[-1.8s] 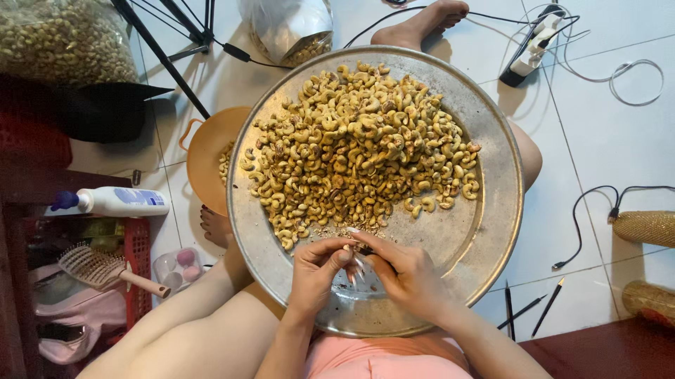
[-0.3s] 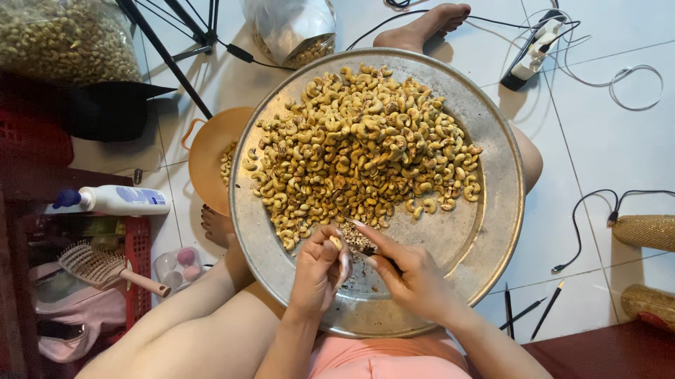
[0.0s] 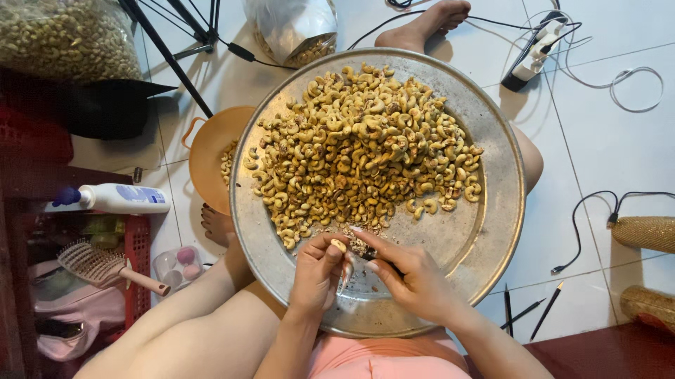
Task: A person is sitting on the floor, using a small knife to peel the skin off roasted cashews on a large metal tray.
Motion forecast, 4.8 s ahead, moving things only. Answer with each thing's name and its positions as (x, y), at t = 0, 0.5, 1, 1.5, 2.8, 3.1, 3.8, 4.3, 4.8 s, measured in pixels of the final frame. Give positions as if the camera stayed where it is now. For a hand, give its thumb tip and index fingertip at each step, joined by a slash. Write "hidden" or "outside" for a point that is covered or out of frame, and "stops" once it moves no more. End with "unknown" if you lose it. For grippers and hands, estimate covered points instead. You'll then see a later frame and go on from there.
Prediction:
small black-handled knife: (368, 253) (363, 252) (362, 252) (365, 253) (364, 256) (363, 252) (368, 249) (362, 251) (381, 247)
right hand: (370, 264)/(355, 232) (366, 264)/(351, 237) (370, 266)/(353, 237) (373, 263)/(354, 235) (366, 267)/(350, 236) (368, 264)/(353, 234) (370, 259)/(359, 224) (366, 262)/(352, 230) (380, 254)/(378, 214)

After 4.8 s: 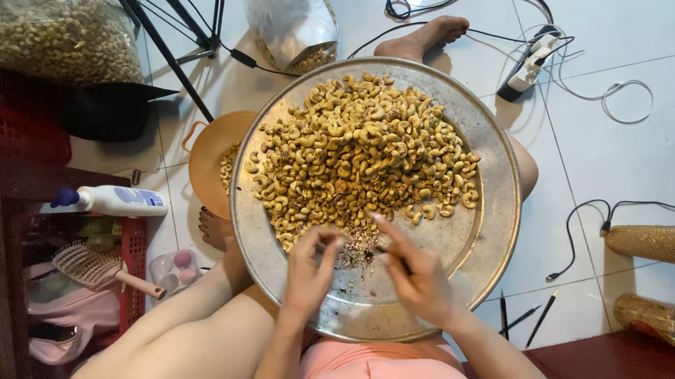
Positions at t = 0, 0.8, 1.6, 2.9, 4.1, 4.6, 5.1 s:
small black-handled knife: (382, 251) (383, 252) (364, 256) (366, 256) (381, 248) (379, 242) (368, 255)
cashew nut: hidden hidden (341, 244) (344, 245) (337, 239) (334, 231) (340, 246)
left hand: (341, 241)/(344, 237) (315, 219)/(315, 216) (334, 253)/(348, 238) (338, 253)/(351, 238) (342, 244)/(345, 229) (332, 235)/(337, 217) (336, 254)/(345, 238)
right hand: (381, 258)/(379, 219) (378, 261)/(371, 228) (364, 260)/(355, 215) (367, 264)/(361, 222) (381, 252)/(373, 214) (383, 248)/(374, 248) (370, 264)/(357, 226)

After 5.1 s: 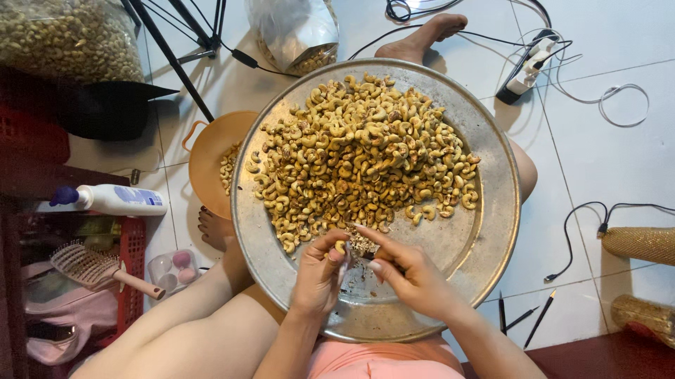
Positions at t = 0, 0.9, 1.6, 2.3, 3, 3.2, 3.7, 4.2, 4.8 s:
small black-handled knife: (369, 255) (365, 254) (364, 249) (376, 246) (366, 249) (390, 241) (393, 246) (395, 248) (403, 249)
left hand: (337, 254)/(345, 238) (345, 256)/(353, 243) (354, 254)/(354, 241) (347, 246)/(342, 229) (352, 259)/(355, 244) (320, 224)/(332, 214) (359, 215)/(347, 202) (351, 212)/(349, 199) (363, 227)/(356, 219)
right hand: (371, 264)/(358, 226) (367, 264)/(352, 234) (372, 262)/(358, 236) (379, 255)/(372, 226) (371, 262)/(360, 235) (391, 250)/(383, 221) (392, 254)/(381, 232) (393, 256)/(382, 235) (401, 257)/(392, 236)

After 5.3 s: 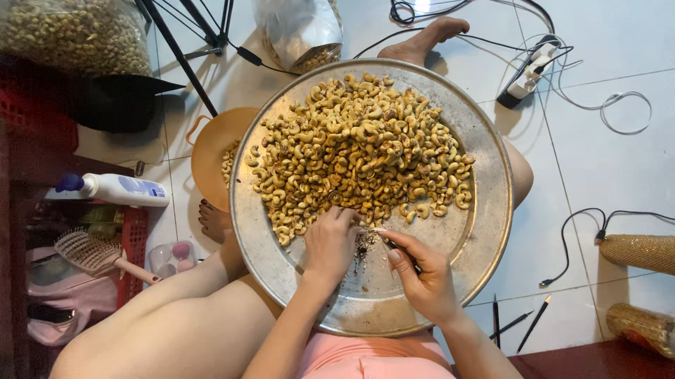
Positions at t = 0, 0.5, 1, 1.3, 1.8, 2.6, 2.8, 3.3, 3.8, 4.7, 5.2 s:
small black-handled knife: (393, 246) (379, 242) (363, 247) (358, 251) (357, 252) (358, 249) (360, 247) (372, 244) (357, 250) (356, 247) (357, 244)
cashew nut: hidden (339, 231) (342, 238) (344, 242) (343, 245) (343, 245) (344, 244) (333, 234) (338, 240) stops
left hand: (359, 224)/(357, 220) (335, 224)/(354, 222) (350, 250)/(345, 230) (349, 251)/(346, 233) (347, 252)/(347, 236) (351, 254)/(347, 236) (351, 254)/(348, 237) (329, 236)/(344, 225) (334, 245)/(350, 234) (340, 241)/(351, 236) (336, 248)/(352, 237)
right hand: (390, 252)/(381, 233) (378, 248)/(369, 219) (365, 255)/(355, 219) (360, 259)/(349, 224) (362, 259)/(345, 229) (368, 252)/(349, 233) (363, 257)/(349, 230) (371, 252)/(362, 218) (360, 260)/(348, 226) (360, 256)/(350, 229) (360, 254)/(349, 227)

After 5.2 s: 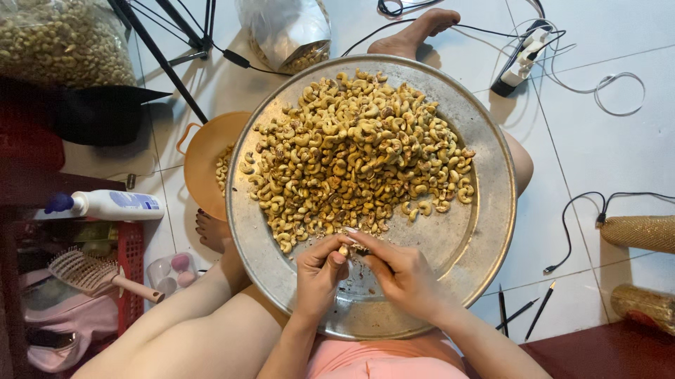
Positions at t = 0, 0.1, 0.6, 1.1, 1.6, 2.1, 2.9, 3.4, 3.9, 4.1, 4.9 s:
small black-handled knife: (361, 251) (361, 251) (358, 256) (362, 258) (361, 254) (360, 254) (362, 254) (417, 228) (409, 235) (404, 239) (407, 234)
left hand: (340, 256)/(355, 242) (339, 256)/(354, 244) (336, 253)/(354, 245) (335, 252)/(354, 245) (331, 252)/(354, 243) (332, 252)/(353, 244) (332, 247)/(352, 245) (318, 218)/(340, 227) (374, 233)/(372, 218) (376, 227)/(371, 221) (345, 221)/(351, 221)
right hand: (365, 260)/(351, 233) (364, 260)/(351, 235) (361, 264)/(349, 233) (363, 266)/(350, 233) (364, 263)/(350, 233) (363, 263)/(351, 237) (364, 265)/(352, 234) (420, 234)/(415, 200) (411, 241)/(399, 215) (407, 246)/(394, 223) (409, 241)/(396, 215)

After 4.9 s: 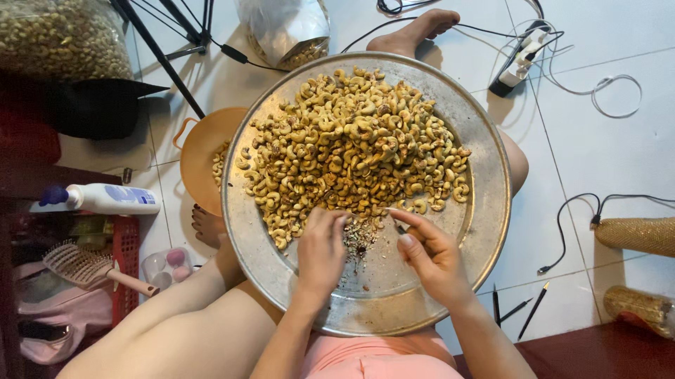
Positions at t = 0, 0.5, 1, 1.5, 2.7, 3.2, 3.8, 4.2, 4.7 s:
small black-handled knife: (402, 231) (408, 236) (406, 237) (398, 237) (399, 241) (377, 244) (361, 248) (351, 251) (349, 245)
cashew nut: hidden hidden hidden hidden (350, 225) (331, 227) (325, 234) (336, 240) (332, 240)
left hand: (340, 217)/(347, 217) (364, 218)/(363, 218) (284, 190)/(294, 195) (220, 145)/(211, 134) (355, 231)/(348, 224) (328, 230)/(338, 209) (322, 239)/(333, 224) (327, 253)/(345, 231) (329, 251)/(338, 230)
right hand: (404, 238)/(391, 211) (410, 241)/(395, 218) (409, 242)/(394, 221) (399, 243)/(386, 221) (395, 234)/(383, 232) (377, 249)/(367, 212) (367, 252)/(357, 208) (355, 257)/(343, 214) (351, 253)/(348, 217)

